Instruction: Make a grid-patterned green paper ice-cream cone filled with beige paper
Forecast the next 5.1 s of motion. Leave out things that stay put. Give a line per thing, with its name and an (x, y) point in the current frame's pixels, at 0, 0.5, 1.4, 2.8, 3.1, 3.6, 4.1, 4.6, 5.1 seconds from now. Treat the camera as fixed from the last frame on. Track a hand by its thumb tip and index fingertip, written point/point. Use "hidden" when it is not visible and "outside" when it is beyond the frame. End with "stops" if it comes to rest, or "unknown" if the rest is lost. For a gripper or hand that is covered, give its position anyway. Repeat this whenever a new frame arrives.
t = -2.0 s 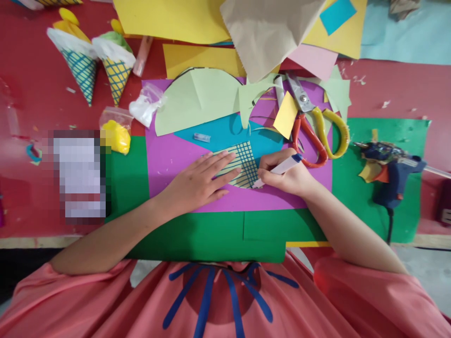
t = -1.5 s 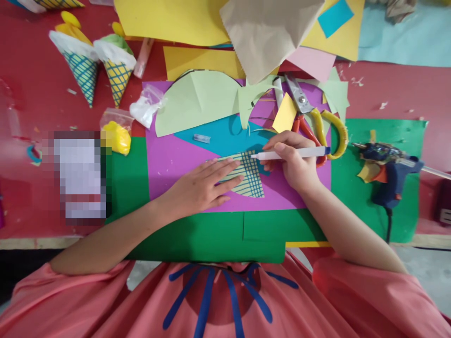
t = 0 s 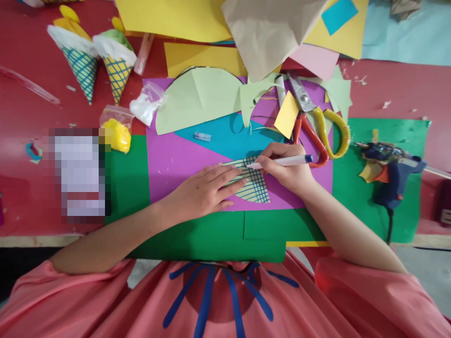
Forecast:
light green paper semicircle with blue grid: (242, 179) (242, 179) (239, 166) (240, 166) (241, 166) (240, 165) (240, 165) (244, 171) (244, 170)
white marker with blue end: (280, 162) (281, 164) (278, 160) (281, 165) (279, 167) (279, 171) (291, 155) (281, 156) (277, 156)
left hand: (229, 200)/(245, 182) (229, 200)/(245, 182) (227, 191)/(240, 171) stops
right hand: (257, 157)/(262, 168) (256, 161)/(265, 172) (255, 155)/(258, 162) (259, 165)/(267, 176) (260, 169)/(270, 180) (259, 175)/(272, 183) (271, 147)/(264, 156) (258, 150)/(255, 153) (255, 152)/(251, 154)

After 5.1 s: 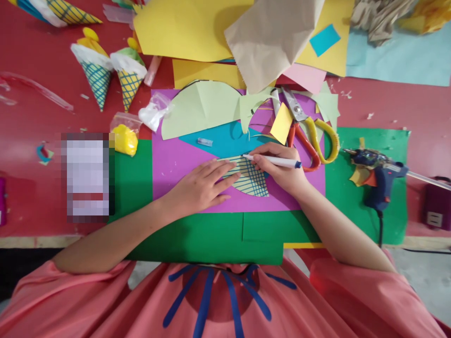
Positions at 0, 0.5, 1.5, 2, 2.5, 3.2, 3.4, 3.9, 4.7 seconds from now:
light green paper semicircle with blue grid: (243, 174) (243, 174) (243, 174) (243, 174) (237, 164) (238, 164) (238, 164) (238, 163) (247, 177)
white marker with blue end: (273, 161) (275, 163) (277, 167) (277, 168) (277, 164) (277, 166) (277, 168) (285, 161) (277, 160)
right hand: (253, 156)/(250, 158) (255, 159)/(254, 165) (256, 166)/(258, 175) (257, 170)/(261, 179) (254, 160)/(257, 169) (257, 166)/(266, 177) (257, 168)/(268, 179) (264, 159)/(264, 171) (255, 155)/(254, 162)

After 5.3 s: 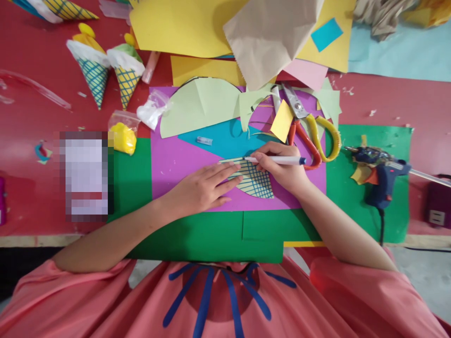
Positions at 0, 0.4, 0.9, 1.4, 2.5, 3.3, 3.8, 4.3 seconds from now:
light green paper semicircle with blue grid: (247, 176) (246, 176) (247, 175) (246, 176) (241, 164) stops
white marker with blue end: (275, 160) (277, 161) (278, 162) (277, 164) (277, 163) (277, 165) (277, 167) (288, 158)
left hand: (228, 197)/(241, 179) (228, 197)/(242, 178) (227, 197)/(242, 179) (227, 196)/(242, 179) (224, 188)/(237, 169) stops
right hand: (254, 155)/(253, 161) (254, 156)/(256, 165) (257, 159)/(259, 169) (257, 162)/(260, 173) (253, 159)/(255, 168) (255, 164)/(262, 176) (257, 168)/(267, 179) (263, 156)/(263, 168)

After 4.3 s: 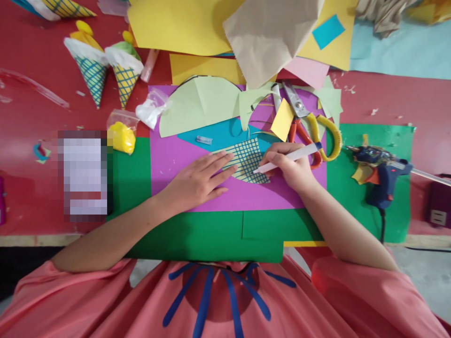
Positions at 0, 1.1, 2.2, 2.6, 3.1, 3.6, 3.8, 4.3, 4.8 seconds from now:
light green paper semicircle with blue grid: (241, 163) (249, 176) (249, 177) (243, 165) stops
white marker with blue end: (288, 158) (274, 160) (277, 165) (276, 163) (274, 163) (276, 165) (277, 166) (277, 167) (286, 160)
left hand: (224, 187)/(236, 168) (228, 195)/(241, 178) (227, 195)/(242, 179) (226, 187)/(236, 168) stops
right hand: (263, 155)/(264, 168) (253, 156)/(252, 161) (257, 164)/(261, 174) (254, 159)/(255, 167) (252, 159)/(252, 167) (253, 163)/(262, 174) (254, 165)/(266, 176) (257, 167)/(268, 179) (262, 159)/(266, 171)

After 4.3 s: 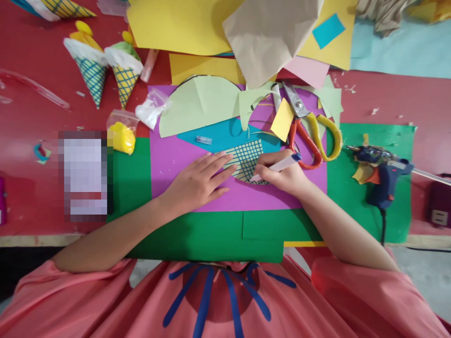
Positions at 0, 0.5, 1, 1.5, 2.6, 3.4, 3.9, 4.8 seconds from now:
light green paper semicircle with blue grid: (244, 164) (244, 164) (253, 178) (252, 179) (253, 179) (247, 166) stops
white marker with blue end: (277, 167) (286, 160) (279, 159) (275, 160) (277, 164) (277, 163) (277, 163) (276, 168)
right hand: (257, 167)/(267, 179) (262, 159)/(266, 171) (256, 154)/(255, 161) (253, 155)/(253, 162) (258, 162)/(259, 173) (255, 159)/(255, 168) (255, 158)/(257, 168) (258, 168)/(266, 179)

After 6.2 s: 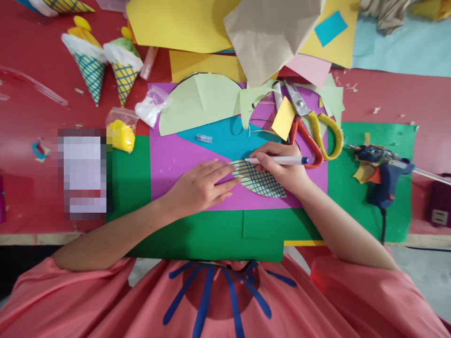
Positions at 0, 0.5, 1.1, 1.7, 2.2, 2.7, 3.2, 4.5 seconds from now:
light green paper semicircle with blue grid: (258, 177) (258, 177) (259, 178) (254, 168) (250, 163) (251, 163) (251, 164) (260, 176)
right hand: (256, 154)/(251, 162) (254, 156)/(250, 164) (258, 162)/(258, 174) (262, 154)/(257, 165) (256, 158)/(257, 170) (259, 163)/(264, 177) (259, 166)/(264, 178) (253, 155)/(251, 160)

